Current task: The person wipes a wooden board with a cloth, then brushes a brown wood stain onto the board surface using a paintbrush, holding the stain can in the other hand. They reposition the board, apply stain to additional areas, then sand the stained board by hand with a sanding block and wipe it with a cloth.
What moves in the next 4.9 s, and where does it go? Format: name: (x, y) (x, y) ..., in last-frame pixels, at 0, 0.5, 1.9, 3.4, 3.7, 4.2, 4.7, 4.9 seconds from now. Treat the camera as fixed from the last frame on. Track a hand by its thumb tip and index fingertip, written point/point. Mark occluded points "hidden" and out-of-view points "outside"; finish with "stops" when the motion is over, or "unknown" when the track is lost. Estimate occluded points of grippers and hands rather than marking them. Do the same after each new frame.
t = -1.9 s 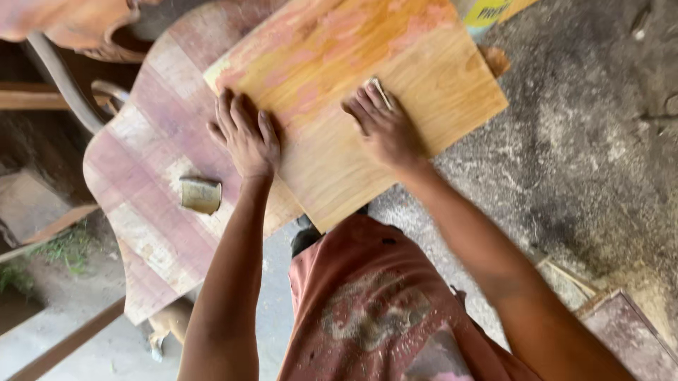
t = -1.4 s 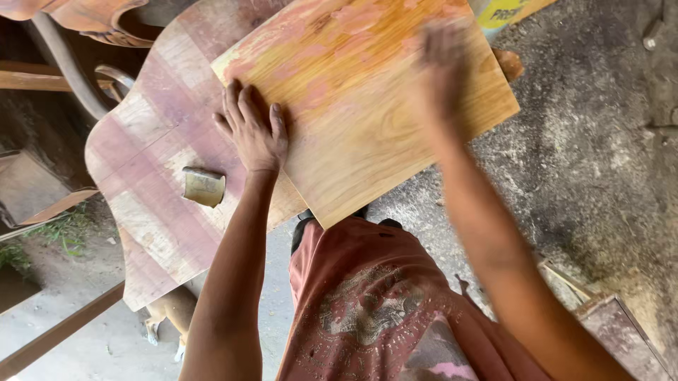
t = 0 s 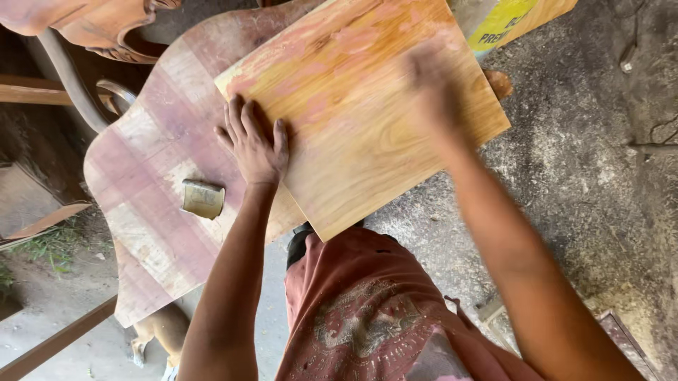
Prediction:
light wooden board: (361, 101) (361, 101) (351, 110) (335, 114) stops
folded reddish sandpaper: (426, 61) (401, 86) (495, 87) (322, 96) (356, 127) (363, 125) (355, 102) (294, 47)
left hand: (281, 120)/(248, 101) (280, 120)/(247, 101) (274, 122)/(237, 107) (296, 142)/(259, 131) (299, 138)/(262, 128) (301, 137)/(259, 129) stops
right hand: (404, 68)/(404, 55) (420, 85)/(400, 62) (500, 77)/(497, 70) (321, 115)/(296, 95) (329, 122)/(308, 111) (336, 128)/(312, 112) (338, 109)/(314, 93) (314, 80)/(290, 58)

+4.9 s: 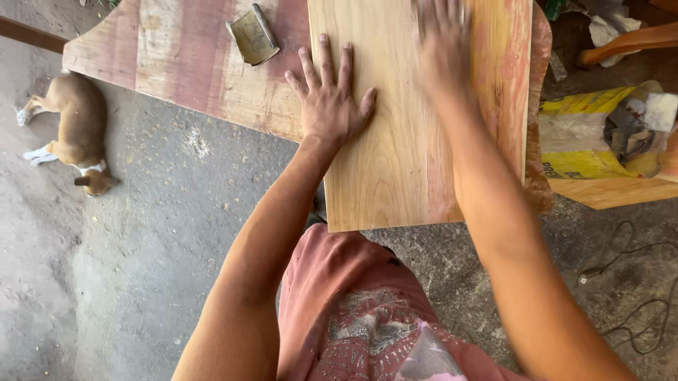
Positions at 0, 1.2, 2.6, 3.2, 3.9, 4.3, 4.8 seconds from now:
light wooden board: (421, 95) (421, 95) (421, 95) (399, 128) (416, 131) (420, 120) (420, 120)
folded reddish sandpaper: (441, 15) (457, 29) (424, 172) (452, 173) (458, 214) (475, 102) (464, 98)
left hand: (374, 90)/(345, 42) (371, 93)/(341, 45) (360, 95)/(327, 57) (342, 75)/(303, 33) (374, 70)/(356, 20) (390, 88)/(359, 36) (393, 89)/(360, 45)
right hand: (424, 56)/(428, 19) (433, 45)/(444, 17) (404, 172)/(414, 149) (433, 187)/(439, 170) (435, 209)/(449, 188) (445, 106)/(450, 85) (420, 133)/(435, 112)

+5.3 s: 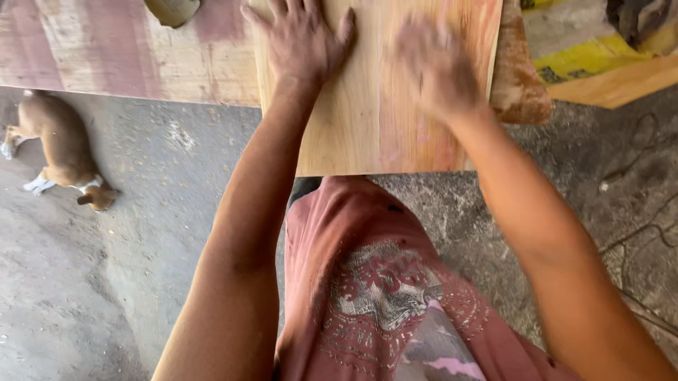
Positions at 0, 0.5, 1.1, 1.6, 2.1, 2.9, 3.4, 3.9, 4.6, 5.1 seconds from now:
folded reddish sandpaper: (424, 42) outside outside outside outside (437, 133) (443, 57) (437, 86) (453, 114) (428, 88)
right hand: (392, 83)/(388, 70) outside outside outside outside (430, 113)/(414, 80) (426, 45)/(421, 9) (422, 74)/(423, 36) (434, 105)/(432, 76) (421, 83)/(420, 63)

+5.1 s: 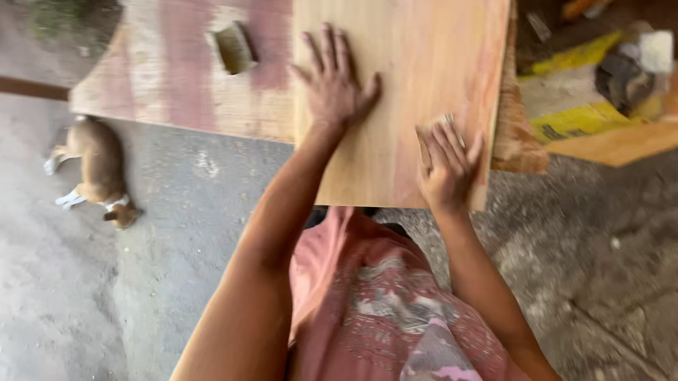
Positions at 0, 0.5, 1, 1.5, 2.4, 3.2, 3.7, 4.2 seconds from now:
folded reddish sandpaper: (439, 138) (439, 132) (373, 134) (395, 94) (466, 126) (473, 130) (496, 49) (499, 37)
curled gray-green sandpaper: (231, 49) (233, 42) (330, 110) (374, 80) (359, 81) (362, 74) stops
left hand: (373, 74)/(336, 31) (272, 55)/(236, 21) (324, 99)/(322, 78) (366, 96)/(363, 65) (394, 102)/(397, 68) (401, 111)/(386, 63) (407, 112)/(388, 63) (409, 112)/(389, 65)
right hand: (433, 133)/(432, 117) (422, 140)/(431, 123) (383, 133)/(398, 118) (393, 103)/(402, 93) (444, 136)/(458, 108) (454, 133)/(456, 108) (473, 57)/(488, 33) (480, 44)/(477, 21)

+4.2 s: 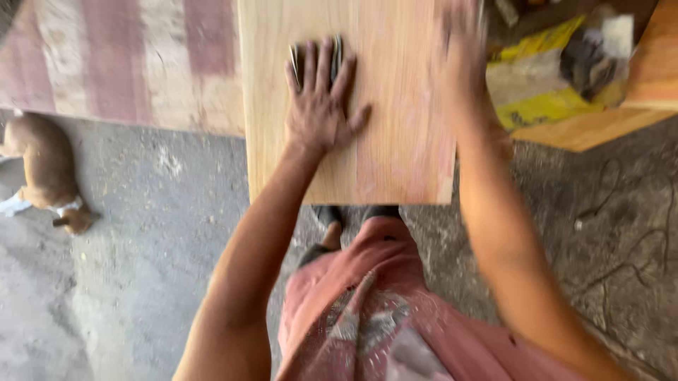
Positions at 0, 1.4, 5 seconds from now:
folded reddish sandpaper: (459, 21) (429, 34) (416, 186)
curled gray-green sandpaper: (317, 62) (321, 63) (297, 59)
left hand: (370, 102)/(347, 51) (372, 105)/(352, 53) (346, 78)/(301, 37)
right hand: (440, 29)/(436, 4) (412, 18)/outside (399, 177)/(398, 156)

